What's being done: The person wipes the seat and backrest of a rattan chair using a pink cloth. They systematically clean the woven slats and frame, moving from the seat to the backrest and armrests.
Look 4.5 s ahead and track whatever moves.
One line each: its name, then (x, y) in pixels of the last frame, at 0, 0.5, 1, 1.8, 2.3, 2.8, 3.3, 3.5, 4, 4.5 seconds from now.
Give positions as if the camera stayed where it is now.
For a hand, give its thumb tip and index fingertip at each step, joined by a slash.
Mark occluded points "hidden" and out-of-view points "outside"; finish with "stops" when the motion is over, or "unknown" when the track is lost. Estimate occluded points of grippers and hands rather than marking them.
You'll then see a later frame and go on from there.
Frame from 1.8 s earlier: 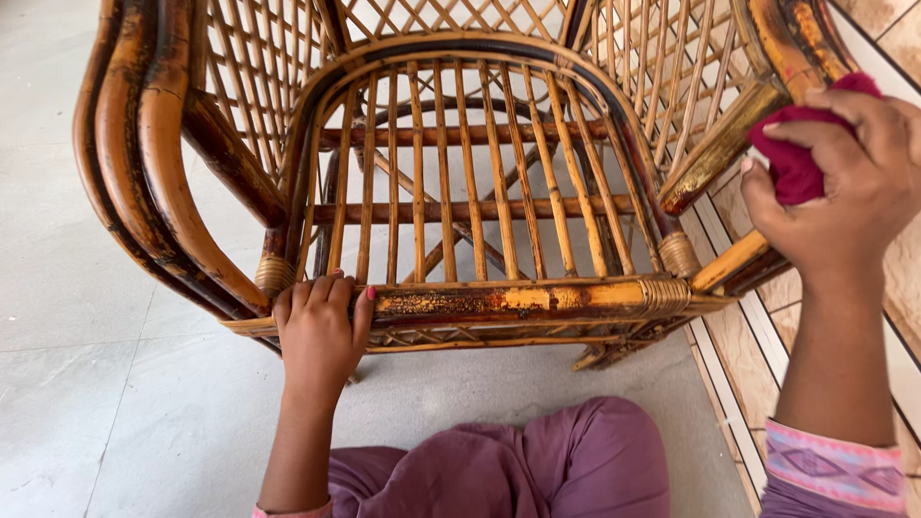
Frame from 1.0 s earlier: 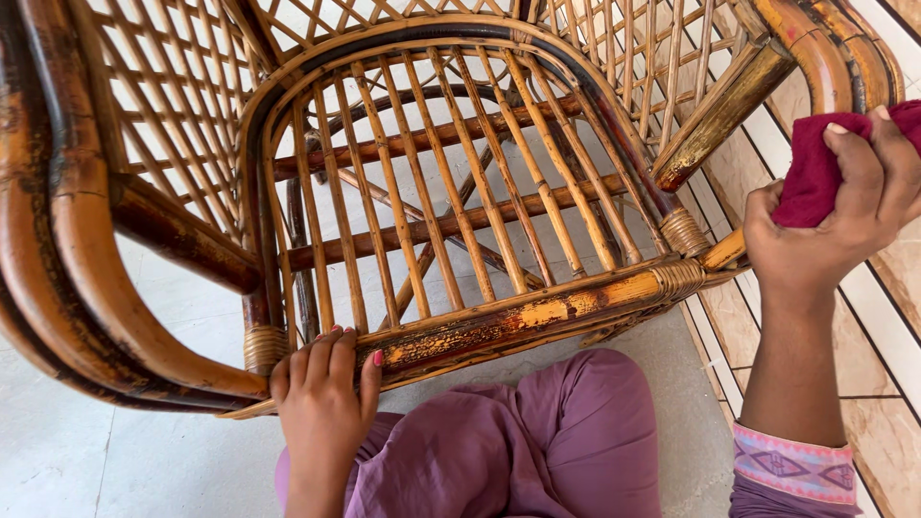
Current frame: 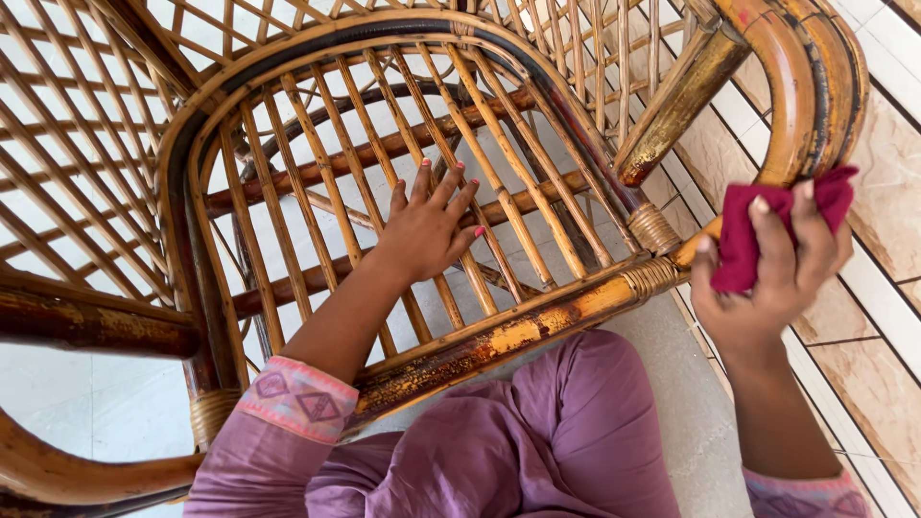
dark pink cloth: (770, 227) (572, 226) (553, 200) (510, 125) (491, 96) (484, 84) (488, 86) (491, 90) (476, 102) (452, 129)
left hand: (477, 226)/(472, 178) (474, 235)/(468, 184) (474, 241)/(470, 189) (471, 242)/(466, 194) (467, 243)/(463, 197) (468, 247)/(466, 200) (474, 244)/(471, 196) (473, 245)/(471, 194) (471, 247)/(463, 193) (452, 186)/(439, 161)
right hand: (712, 238)/(754, 204) (532, 260)/(525, 196) (515, 210)/(504, 166) (471, 142)/(468, 102) (452, 114)/(459, 76) (446, 101)/(452, 60) (463, 111)/(456, 79) (473, 123)/(464, 90) (478, 100)/(468, 58) (473, 96)/(448, 59)

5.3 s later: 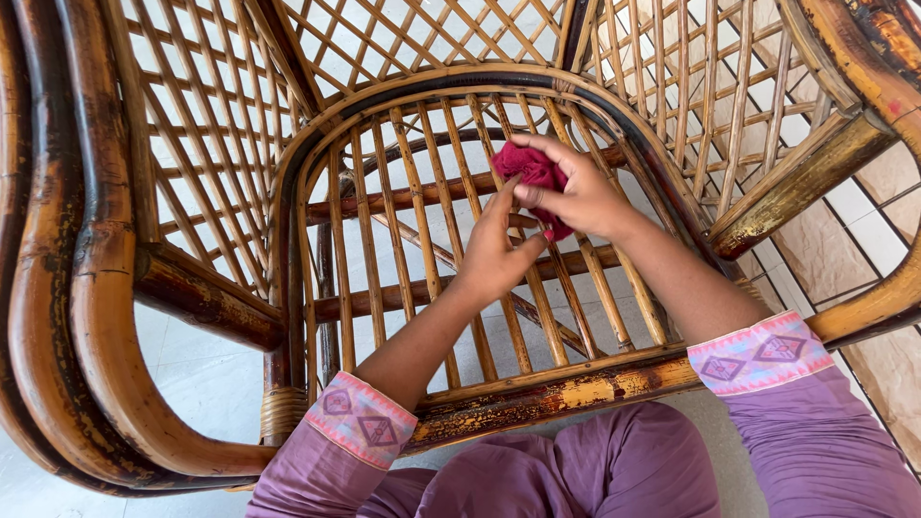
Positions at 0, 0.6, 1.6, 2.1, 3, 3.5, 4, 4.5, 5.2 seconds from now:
dark pink cloth: (530, 176) (563, 181) (574, 108) (548, 140) (521, 94) (558, 126) (493, 100) (493, 105) (479, 106)
left hand: (542, 238)/(517, 169) (526, 255)/(516, 203) (528, 251)/(515, 207) (531, 249)/(516, 204) stops
right hand: (517, 195)/(513, 133) (575, 201)/(544, 173) (593, 135)/(568, 92) (569, 141)/(543, 137) (536, 103)/(517, 93) (558, 133)/(529, 134) (515, 115)/(483, 100) (508, 123)/(479, 105) (488, 120)/(465, 101)

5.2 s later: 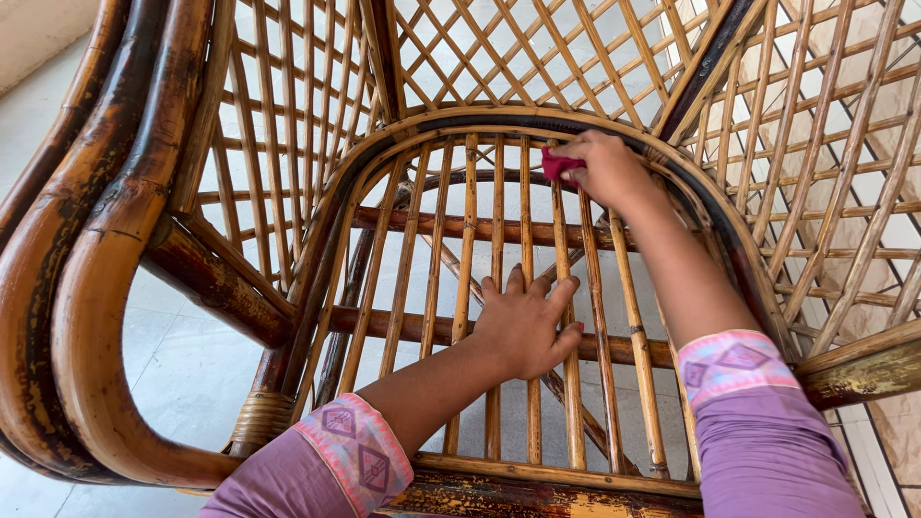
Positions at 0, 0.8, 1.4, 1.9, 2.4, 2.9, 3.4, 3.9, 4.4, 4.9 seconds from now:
dark pink cloth: (561, 164) (574, 190) (554, 172) (572, 178) (560, 182) (555, 161) (565, 193) (503, 151) (522, 193) (498, 162)
right hand: (565, 180)/(549, 155) (576, 208)/(547, 185) (579, 176)/(543, 165) (578, 194)/(546, 168) (579, 194)/(545, 177) (581, 171)/(541, 157) (570, 206)/(536, 185) (526, 168)/(500, 149) (523, 213)/(497, 188) (515, 180)/(491, 161)

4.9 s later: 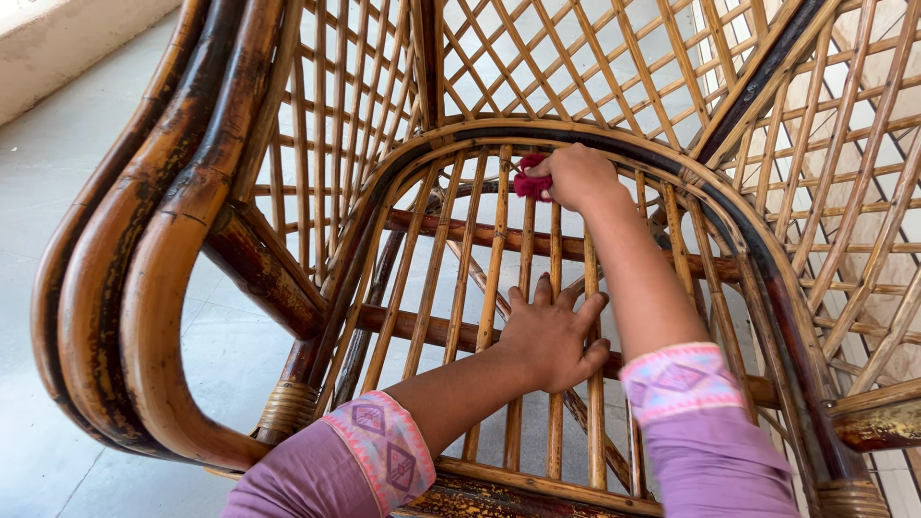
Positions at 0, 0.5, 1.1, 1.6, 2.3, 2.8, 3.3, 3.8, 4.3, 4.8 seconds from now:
dark pink cloth: (534, 177) (533, 161) (531, 206) (493, 212) (492, 161) (489, 166) (486, 202) (473, 259) (462, 297) (530, 236)
left hand: (604, 346)/(596, 291) (608, 348)/(594, 295) (596, 341)/(600, 293) (539, 302)/(552, 273) (474, 217)/(484, 202) (467, 222)/(466, 185) (469, 209)/(468, 194) (467, 211)/(463, 191) (476, 229)/(465, 200) (472, 229)/(459, 203)
right hand: (549, 196)/(527, 176) (551, 181)/(528, 158) (548, 231)/(521, 198) (520, 233)/(484, 204) (502, 180)/(492, 169) (512, 188)/(485, 165) (511, 225)/(478, 205) (495, 281)/(464, 262) (511, 318)/(457, 300) (552, 267)/(525, 240)

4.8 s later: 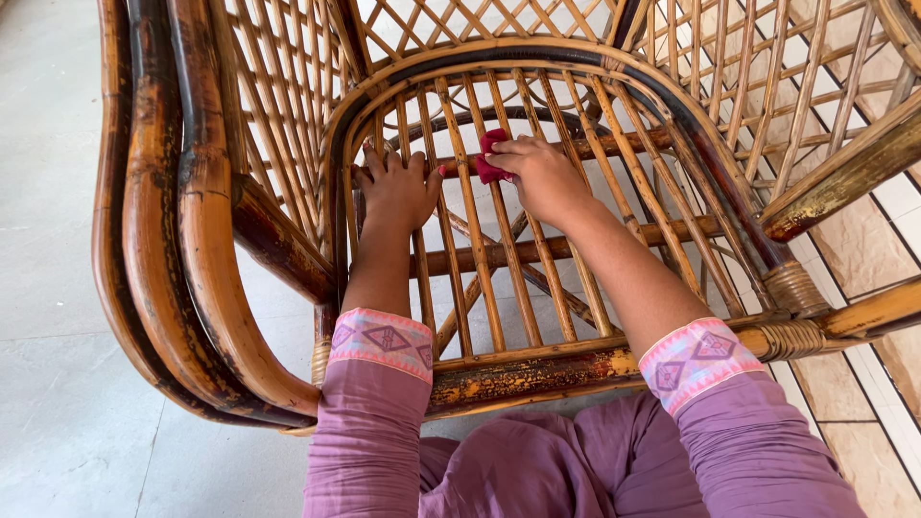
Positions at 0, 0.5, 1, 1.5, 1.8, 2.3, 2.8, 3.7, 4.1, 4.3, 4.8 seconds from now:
dark pink cloth: (494, 157) (519, 232) (527, 176) (529, 168) (560, 235) (557, 154) (602, 199) (594, 166) (606, 193) (602, 157) (624, 177)
left hand: (439, 168)/(416, 151) (442, 171)/(415, 160) (474, 174)/(445, 142) (478, 182)/(452, 139) (477, 180)/(452, 138) (473, 180)/(449, 140) stops
right hand: (522, 178)/(490, 162) (546, 252)/(509, 243) (547, 196)/(516, 186) (553, 188)/(518, 174) (582, 240)/(543, 237) (594, 174)/(557, 162) (623, 214)/(584, 203) (612, 183)/(576, 169) (624, 209)/(587, 196) (627, 167)/(592, 157) (634, 195)/(604, 174)

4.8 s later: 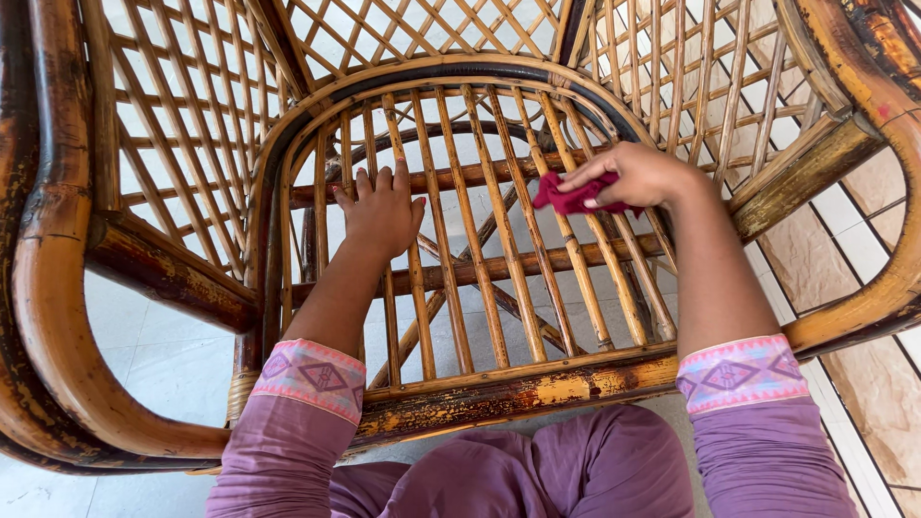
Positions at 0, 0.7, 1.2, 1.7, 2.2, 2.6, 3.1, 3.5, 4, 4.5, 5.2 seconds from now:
dark pink cloth: (578, 194) (550, 153) (607, 227) (561, 163) (573, 194) (592, 230) (608, 292) (608, 305) (581, 244) (590, 287) (604, 308)
left hand: (418, 200)/(396, 160) (419, 202)/(398, 161) (420, 202)/(399, 162) (419, 203)/(397, 161) (474, 228)/(470, 183) (476, 228)/(472, 194) (477, 228)/(474, 198) (476, 229)/(473, 200) stops
right hand: (589, 212)/(559, 191) (573, 175)/(546, 154) (614, 239)/(579, 225) (587, 181)/(550, 161) (590, 212)/(557, 191) (602, 248)/(573, 228) (638, 318)/(592, 296) (648, 330)/(594, 304) (613, 274)/(575, 246) (627, 313)/(583, 290) (642, 339)/(598, 310)

